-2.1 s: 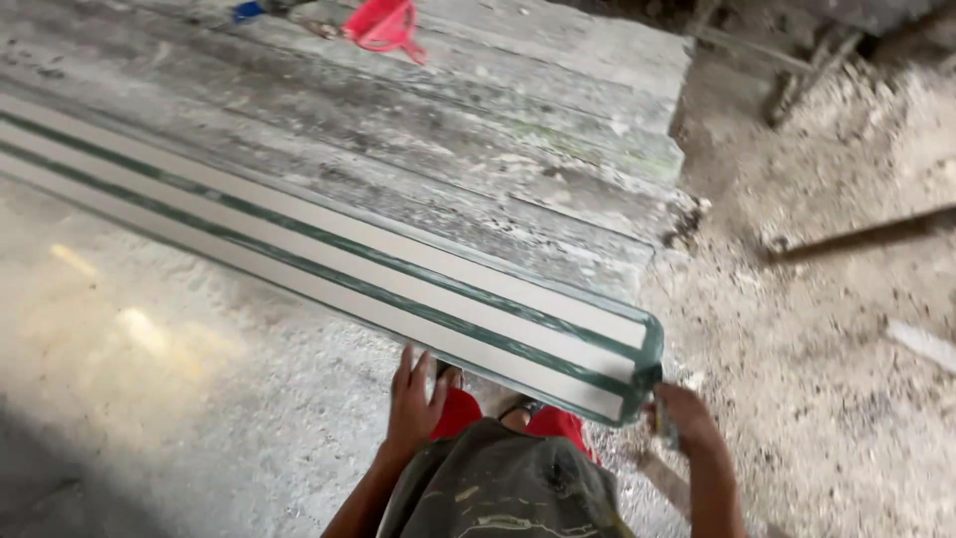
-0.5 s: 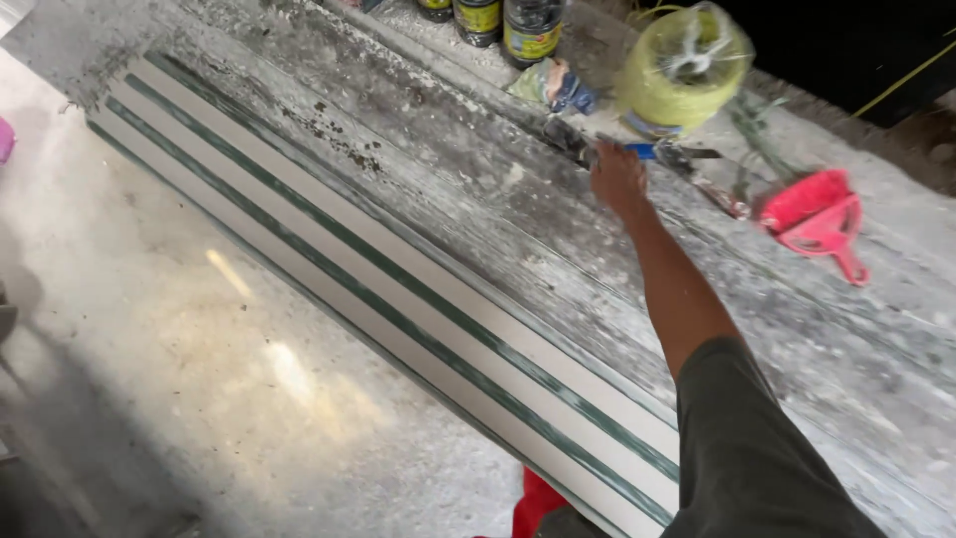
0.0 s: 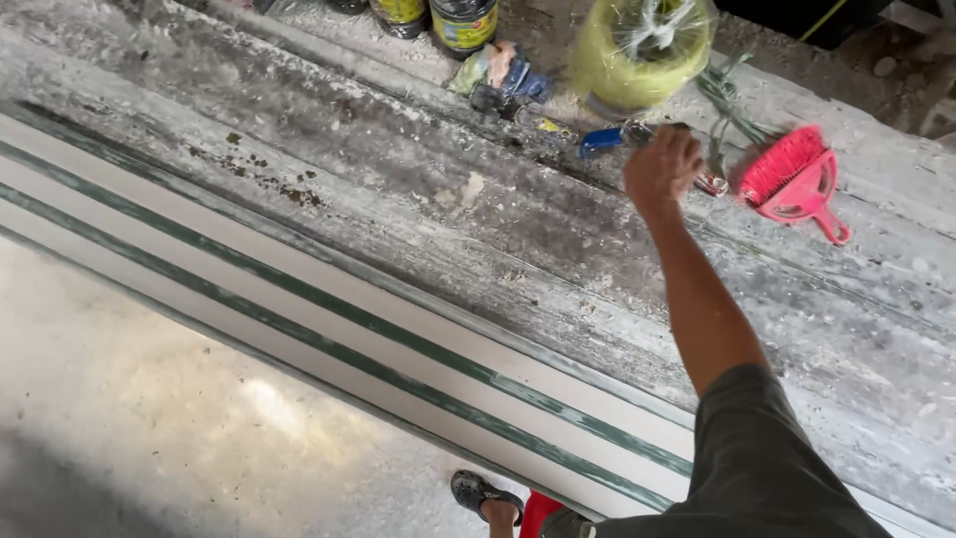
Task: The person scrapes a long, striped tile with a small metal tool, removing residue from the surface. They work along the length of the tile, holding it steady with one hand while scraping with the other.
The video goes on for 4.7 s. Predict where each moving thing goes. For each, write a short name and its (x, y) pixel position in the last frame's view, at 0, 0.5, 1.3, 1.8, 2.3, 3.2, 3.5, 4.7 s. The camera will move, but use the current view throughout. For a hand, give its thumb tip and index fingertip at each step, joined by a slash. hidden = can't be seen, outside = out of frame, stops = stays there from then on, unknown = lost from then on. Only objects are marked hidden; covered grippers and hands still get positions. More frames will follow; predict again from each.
metal scraper with reddish handle: (699, 178) (743, 216) outside outside outside outside outside outside
right hand: (641, 148)/(659, 136) (724, 254)/(736, 245) outside outside outside outside outside outside

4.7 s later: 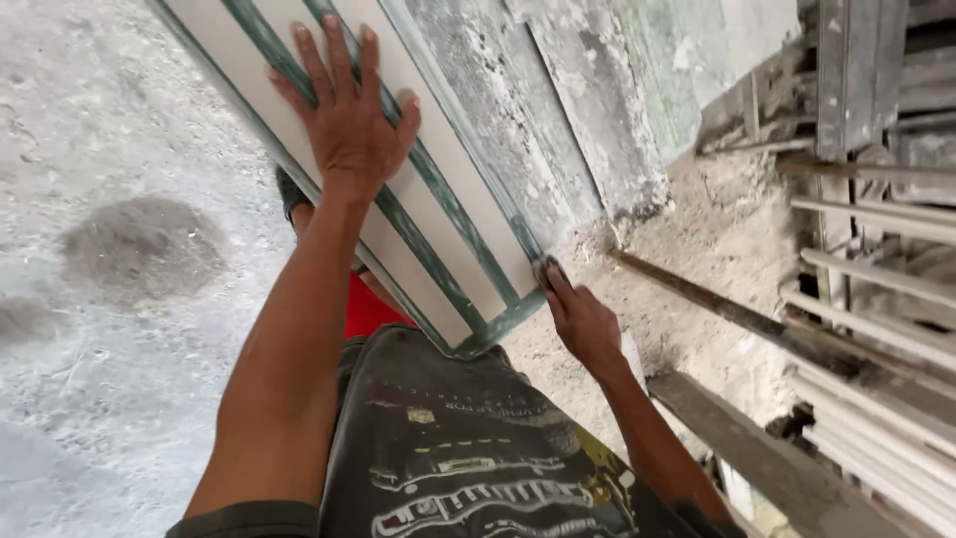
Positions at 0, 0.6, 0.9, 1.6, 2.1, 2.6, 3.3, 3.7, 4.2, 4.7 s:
metal scraper with reddish handle: (548, 273) (529, 221) (540, 248) (510, 207) (518, 214) (490, 161) (484, 160) (469, 131) (471, 152) (466, 140)
right hand: (547, 292)/(550, 266) (527, 245)/(529, 217) (532, 260)/(534, 233) (512, 232)/(516, 205) (516, 223)/(516, 205) (492, 179)/(495, 152) (489, 182)/(489, 158) (473, 156)/(472, 135) (470, 170)/(471, 141) (464, 149)/(467, 127)

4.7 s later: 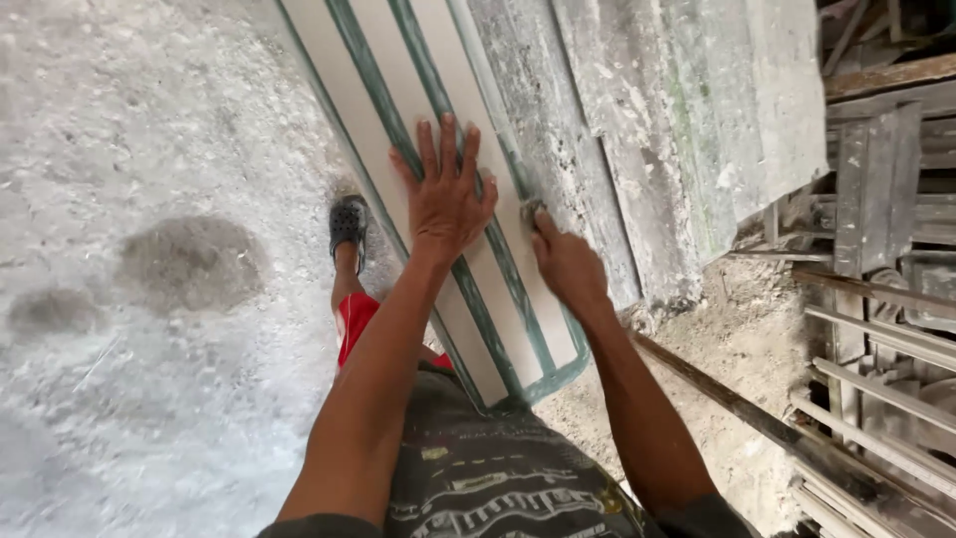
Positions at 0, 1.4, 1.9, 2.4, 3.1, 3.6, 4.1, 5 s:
metal scraper with reddish handle: (535, 217) (501, 111) (498, 96) (509, 135) (492, 80) (472, 61) (481, 63) (486, 83)
left hand: (489, 166)/(477, 118) (490, 166)/(479, 117) (488, 165)/(477, 117) (486, 169)/(474, 118) (487, 167)/(475, 117) (489, 170)/(470, 118) (447, 107)/(421, 38) outside
right hand: (533, 225)/(536, 206) (504, 144)/(507, 124) (501, 126)/(503, 110) (514, 160)/(516, 140) (496, 115)/(497, 92) (475, 89)/(481, 73) (484, 102)/(490, 90) (482, 97)/(493, 89)

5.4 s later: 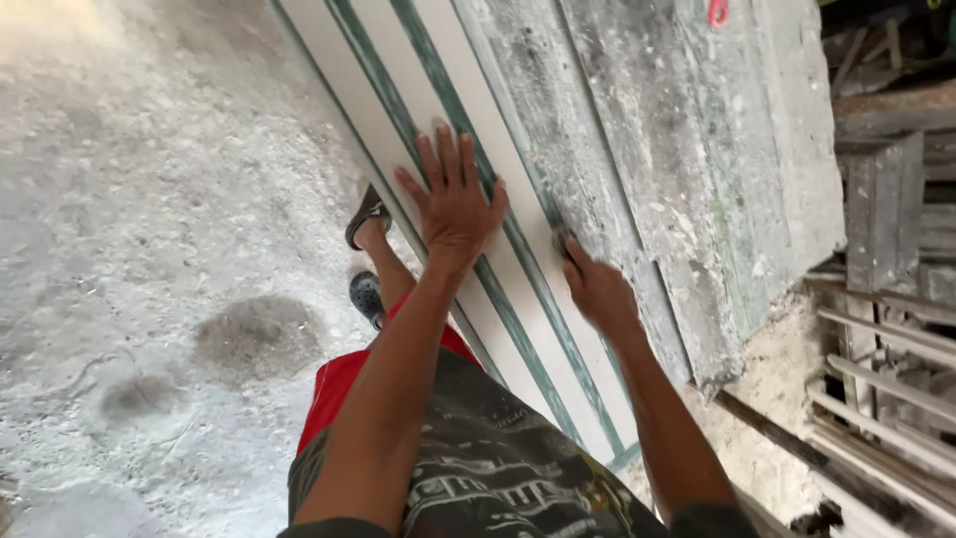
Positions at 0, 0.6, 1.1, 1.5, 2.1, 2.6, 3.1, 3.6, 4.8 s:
metal scraper with reddish handle: (565, 242) (530, 163) (522, 132) (523, 141) (517, 142) (518, 145) (521, 159) (507, 101) (503, 116)
left hand: (498, 183)/(466, 136) (495, 182)/(463, 135) (495, 184)/(463, 137) (496, 184)/(465, 135) (494, 184)/(464, 137) (495, 186)/(462, 138) (498, 188)/(465, 139) (499, 187)/(466, 139) outside
right hand: (563, 264)/(565, 243) (534, 197)/(536, 179) (527, 162)/(527, 142) (529, 165)/(530, 147) (524, 171)/(525, 154) (521, 170)/(521, 150) (520, 164)/(522, 147) (506, 127)/(510, 109) (503, 117)/(509, 104)

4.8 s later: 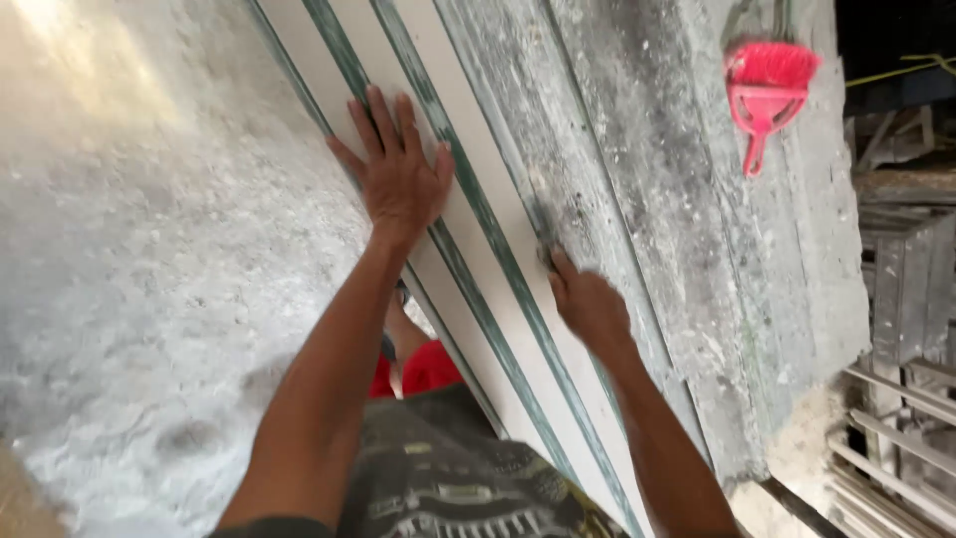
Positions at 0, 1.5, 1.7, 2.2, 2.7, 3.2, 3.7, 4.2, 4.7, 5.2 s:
metal scraper with reddish handle: (551, 254) (514, 135) (542, 223) (537, 227) (511, 157) (489, 104) (472, 77) (494, 109) (507, 145) (514, 152)
right hand: (552, 260)/(557, 240) (516, 166)/(518, 148) (537, 235)/(542, 218) (534, 237)/(542, 219) (510, 184)/(517, 164) (488, 132)/(494, 111) (476, 113)/(484, 93) (493, 131)/(501, 114) (502, 160)/(510, 142) (505, 162)/(514, 146)

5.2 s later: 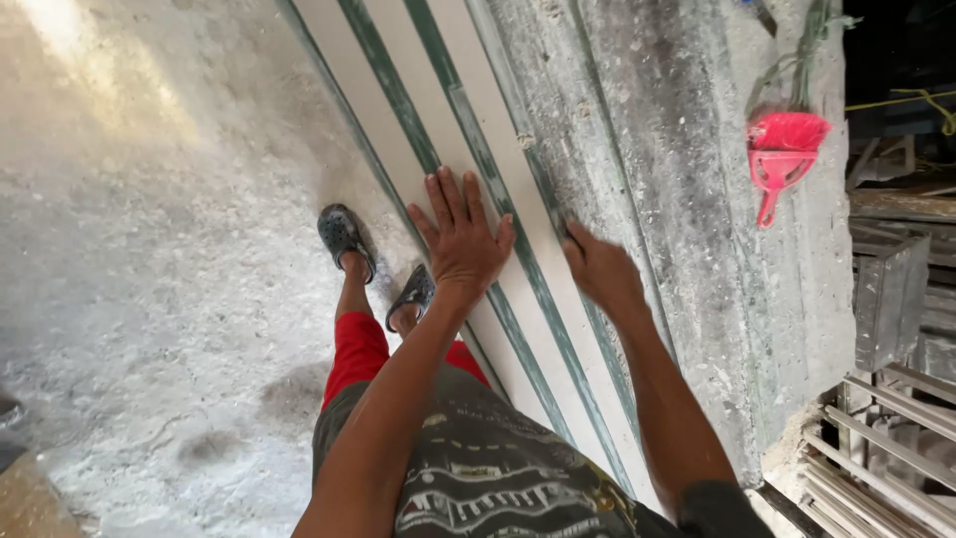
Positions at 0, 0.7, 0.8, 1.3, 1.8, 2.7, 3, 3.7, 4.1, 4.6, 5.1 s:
metal scraper with reddish handle: (566, 227) (512, 134) (538, 185) (541, 183) (539, 134) (514, 106) (525, 139) (477, 11) outside (482, 1) (500, 68)
left hand: (505, 209)/(467, 170) (501, 208)/(467, 165) (478, 166)/(441, 121) (449, 83)/(391, 32) stops
right hand: (561, 239)/(563, 218) (517, 159)/(519, 136) (535, 203)/(539, 182) (544, 190)/(546, 174) (537, 155)/(539, 134) (512, 127)/(517, 109) (519, 147)/(525, 130) (480, 43)/(484, 18) (480, 13)/outside (480, 29)/(485, 8) (498, 85)/(504, 70)

